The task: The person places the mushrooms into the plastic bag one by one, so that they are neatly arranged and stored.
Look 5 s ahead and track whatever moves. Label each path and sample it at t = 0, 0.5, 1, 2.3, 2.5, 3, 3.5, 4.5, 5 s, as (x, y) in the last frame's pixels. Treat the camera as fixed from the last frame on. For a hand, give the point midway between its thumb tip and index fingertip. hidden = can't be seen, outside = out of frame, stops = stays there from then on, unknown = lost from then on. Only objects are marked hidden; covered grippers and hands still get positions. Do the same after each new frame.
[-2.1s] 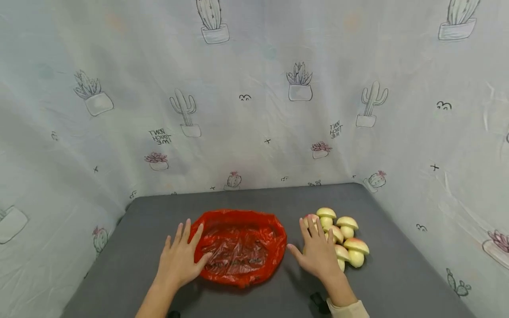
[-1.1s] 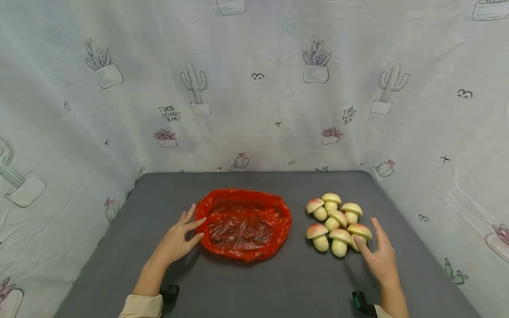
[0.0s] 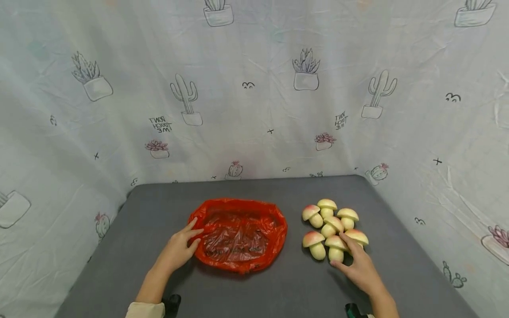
cream mushroom with pink-tinged cap: (336, 248) (336, 248) (336, 248) (293, 221) (277, 218) (247, 214) (223, 219) (213, 227) (214, 227)
right hand: (334, 249) (335, 249) (335, 250) (293, 222) (277, 219) (246, 214) (219, 218) (209, 224) (213, 222)

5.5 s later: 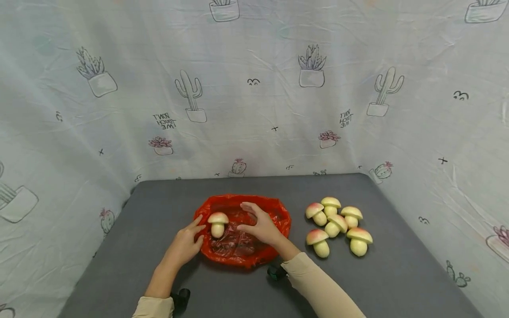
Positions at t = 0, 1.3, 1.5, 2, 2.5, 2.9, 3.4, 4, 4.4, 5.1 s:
cream mushroom with pink-tinged cap: (359, 241) (359, 241) (359, 241) (359, 241) (360, 241) (359, 241) (361, 241) (351, 235) (319, 226) (269, 219)
right hand: (237, 216) (356, 225) (366, 230) (366, 238) (361, 241) (361, 241) (363, 240) (353, 234) (321, 226) (269, 219)

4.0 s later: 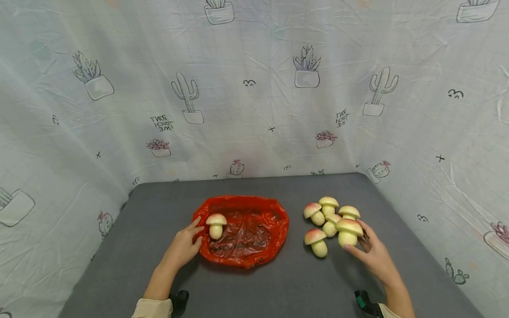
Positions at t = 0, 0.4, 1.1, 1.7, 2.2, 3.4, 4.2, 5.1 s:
cream mushroom with pink-tinged cap: (348, 233) (316, 225) (267, 219) (242, 216) (234, 217) stops
right hand: (351, 232) (318, 225) (266, 219) (239, 215) (232, 216) (239, 216) (284, 224) (311, 240)

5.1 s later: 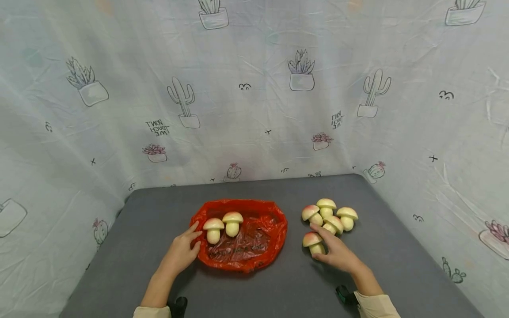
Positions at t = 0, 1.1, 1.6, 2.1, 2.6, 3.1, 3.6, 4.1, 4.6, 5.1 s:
cream mushroom with pink-tinged cap: (314, 245) (305, 236) (279, 223) (256, 220) (252, 220) stops
right hand: (310, 242) (303, 236) (277, 223) (253, 218) (248, 219) (247, 220) (254, 214) (282, 210) (335, 209) (353, 216)

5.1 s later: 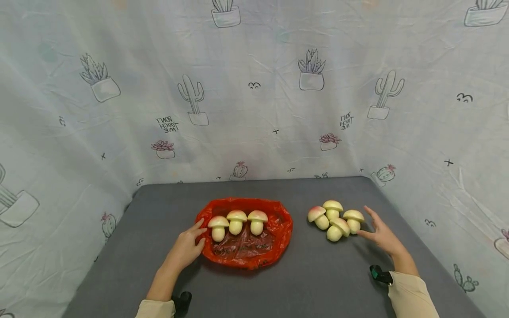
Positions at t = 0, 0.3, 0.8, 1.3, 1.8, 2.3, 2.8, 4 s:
cream mushroom with pink-tinged cap: (353, 221) (353, 221) (353, 221) (354, 221) (364, 219) (344, 211) (294, 218) (274, 221)
right hand: (360, 219) (357, 221) (355, 220) (357, 220) (366, 219) (347, 212) (296, 218) (273, 221)

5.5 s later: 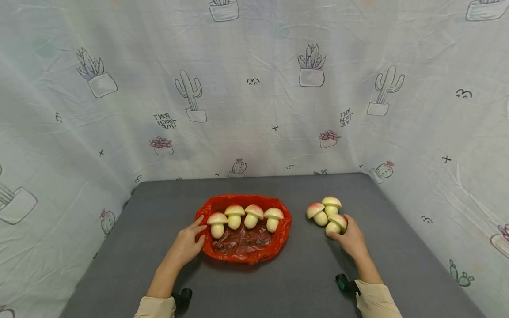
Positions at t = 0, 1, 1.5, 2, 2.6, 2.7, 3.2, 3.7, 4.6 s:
cream mushroom with pink-tinged cap: (336, 226) (332, 229) (302, 224) (272, 222) (238, 231) (235, 233) (229, 241) stops
right hand: (338, 226) (334, 227) (302, 223) (270, 221) (236, 229) (233, 231) (225, 241) (225, 241) (273, 213)

